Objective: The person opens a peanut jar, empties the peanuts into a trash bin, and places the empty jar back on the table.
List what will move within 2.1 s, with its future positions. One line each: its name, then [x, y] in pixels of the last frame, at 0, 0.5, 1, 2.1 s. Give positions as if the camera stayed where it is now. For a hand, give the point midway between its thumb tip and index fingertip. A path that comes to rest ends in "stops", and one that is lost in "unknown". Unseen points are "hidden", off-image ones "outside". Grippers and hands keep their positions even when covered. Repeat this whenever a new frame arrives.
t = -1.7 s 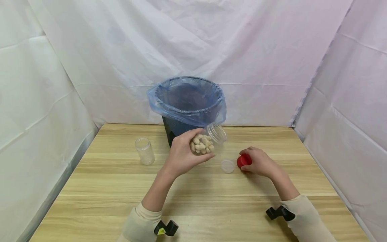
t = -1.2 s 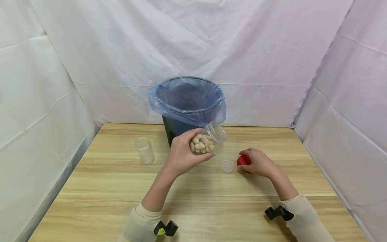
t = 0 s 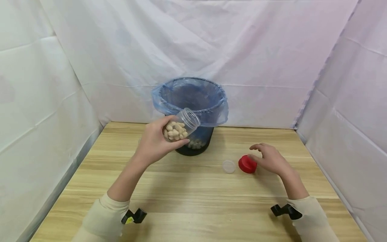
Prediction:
clear wide plastic jar: [181, 126] [171, 114] [162, 99] [160, 89]
bunch of peanuts: [175, 131] [164, 119] [156, 104] [160, 92]
left hand: [184, 131] [173, 119] [161, 104] [155, 89]

